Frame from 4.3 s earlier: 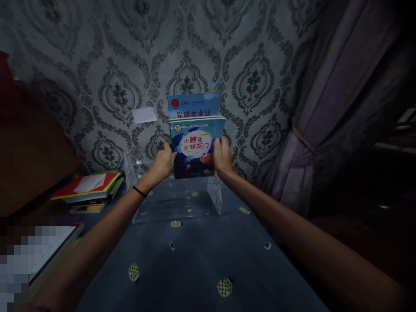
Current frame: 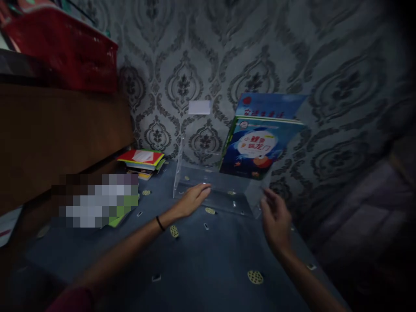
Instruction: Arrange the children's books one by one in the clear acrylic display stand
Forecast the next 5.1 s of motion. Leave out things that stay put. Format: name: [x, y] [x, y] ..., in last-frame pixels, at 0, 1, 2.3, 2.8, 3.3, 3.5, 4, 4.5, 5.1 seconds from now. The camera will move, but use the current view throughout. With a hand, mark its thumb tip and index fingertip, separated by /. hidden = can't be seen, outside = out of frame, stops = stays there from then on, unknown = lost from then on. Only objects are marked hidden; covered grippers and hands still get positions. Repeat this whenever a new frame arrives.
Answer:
thin white booklet: [101, 202] [97, 206] [146, 265] [167, 263] [177, 251] [177, 252] [179, 251] [179, 250] [179, 254]
left hand: [209, 188]/[213, 185] [75, 235]/[94, 212] [154, 218]/[148, 219] [178, 224]/[182, 215] [166, 237]/[169, 225] [166, 236]/[171, 222] [167, 233]/[170, 221] [154, 277]/[168, 234] unknown
right hand: [259, 198]/[260, 189] [174, 250]/[169, 249] [172, 271]/[173, 274] [178, 252]/[183, 240] [187, 235]/[184, 220] [158, 231]/[158, 214] [192, 219]/[188, 211] [190, 225]/[188, 212] [180, 302]/[186, 241]

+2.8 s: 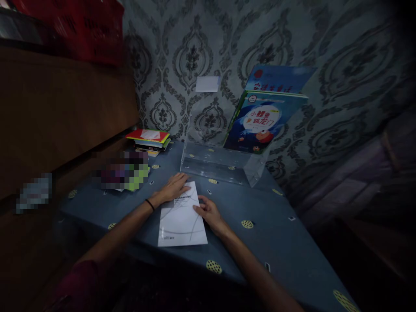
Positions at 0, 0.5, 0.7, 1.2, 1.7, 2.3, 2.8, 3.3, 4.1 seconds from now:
thin white booklet: [182, 214] [189, 205] [190, 204] [190, 201] [193, 201] [196, 209] [195, 210] [192, 208] [176, 214]
left hand: [189, 188]/[191, 183] [178, 200]/[180, 191] [178, 199]/[181, 189] [178, 197]/[180, 189] [171, 225]/[180, 197] unknown
right hand: [191, 206]/[193, 200] [197, 196]/[194, 186] [173, 193]/[171, 181] [200, 186]/[196, 181] [198, 191]/[195, 182] [193, 238]/[195, 201] [199, 228]/[196, 204] [212, 209]/[206, 200] [217, 203]/[213, 202]

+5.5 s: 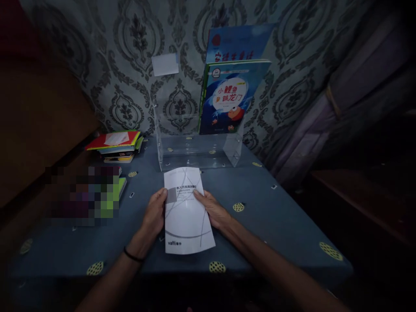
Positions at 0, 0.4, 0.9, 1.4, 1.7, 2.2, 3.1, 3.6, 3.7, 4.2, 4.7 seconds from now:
thin white booklet: [187, 210] [186, 201] [197, 178] [195, 177] [202, 165] [225, 132] [231, 115] [229, 123] stops
left hand: [170, 187]/[171, 188] [167, 177]/[168, 180] [177, 178]/[179, 174] [178, 182]/[179, 181] [183, 173]/[186, 174] [199, 143]/[201, 146] [208, 126]/[210, 128] [208, 129]/[209, 130] stops
right hand: [193, 191]/[187, 193] [201, 188]/[197, 190] [217, 179]/[215, 187] [216, 178]/[212, 183] [219, 169]/[217, 176] [240, 141]/[237, 147] [247, 122]/[243, 127] [246, 126]/[244, 122] [247, 126]/[244, 121] [248, 125]/[245, 120] [249, 122]/[244, 123]

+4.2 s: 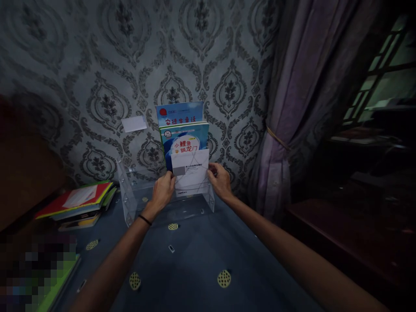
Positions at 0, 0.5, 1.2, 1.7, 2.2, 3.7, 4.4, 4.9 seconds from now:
thin white booklet: [190, 172] [190, 173] [191, 174] [194, 179] [196, 183] stops
black book with pink trim and colorful pictures: [27, 273] [27, 273] [27, 273] [27, 273] [27, 273] [47, 304] [142, 292] [152, 289]
left hand: [174, 178]/[174, 180] [173, 176]/[174, 181] [174, 180]/[174, 183] [168, 191]/[169, 191] [148, 222]/[150, 218] outside [97, 305]/[107, 284] [125, 279]/[131, 265]
right hand: [209, 171]/[206, 166] [208, 169]/[205, 169] [210, 173]/[207, 173] [208, 177]/[208, 177] [205, 179]/[210, 184] [80, 311]/outside [134, 301]/[141, 286] [126, 273]/[123, 263]

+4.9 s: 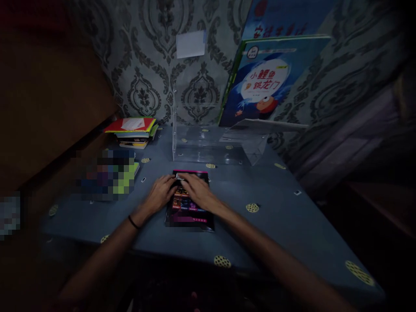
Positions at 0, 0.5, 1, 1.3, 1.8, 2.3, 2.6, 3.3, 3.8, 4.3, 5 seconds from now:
black book with pink trim and colorful pictures: [190, 199] [190, 199] [190, 199] [189, 200] [172, 199] [177, 197] [176, 196] [175, 196] [180, 197] [174, 195] [189, 198]
left hand: [175, 186]/[179, 181] [176, 186]/[179, 181] [175, 179]/[179, 174] [177, 178]/[180, 174] [190, 183]/[191, 180] [200, 195]/[195, 193] [199, 192]/[194, 194] [197, 193]/[195, 193] [199, 200]/[197, 192] [150, 199]/[149, 189] [202, 236]/[196, 213]
right hand: [181, 182]/[176, 176] [185, 179]/[181, 171] [205, 177]/[198, 171] [210, 174]/[203, 170] [207, 178]/[199, 179] [207, 177]/[201, 183] [208, 176]/[199, 180] [209, 175]/[201, 178] [204, 183]/[206, 194] [201, 185]/[197, 189] [204, 182]/[198, 177]

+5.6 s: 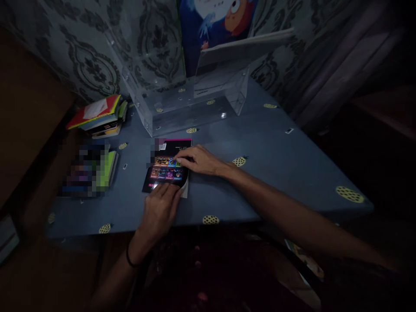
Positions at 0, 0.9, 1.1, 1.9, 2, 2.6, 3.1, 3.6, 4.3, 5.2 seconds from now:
black book with pink trim and colorful pictures: [168, 167] [169, 167] [170, 167] [167, 169] [167, 169] [169, 169] [169, 170] [173, 171] [175, 171] [187, 189]
left hand: [180, 189]/[181, 192] [176, 192]/[181, 193] [149, 183]/[155, 181] [148, 192]/[154, 191] [149, 191]/[153, 191] [155, 184]/[158, 177] [159, 158]/[161, 150] [159, 158]/[162, 150] [158, 159]/[161, 150] [166, 181]/[172, 170]
right hand: [177, 159]/[173, 161] [175, 175]/[176, 181] [180, 198]/[176, 199] [157, 220]/[149, 205] [154, 225]/[146, 206] [189, 206]/[177, 194] [177, 189]/[167, 181] [167, 155]/[161, 147] [175, 161]/[171, 150] [209, 203]/[193, 202]

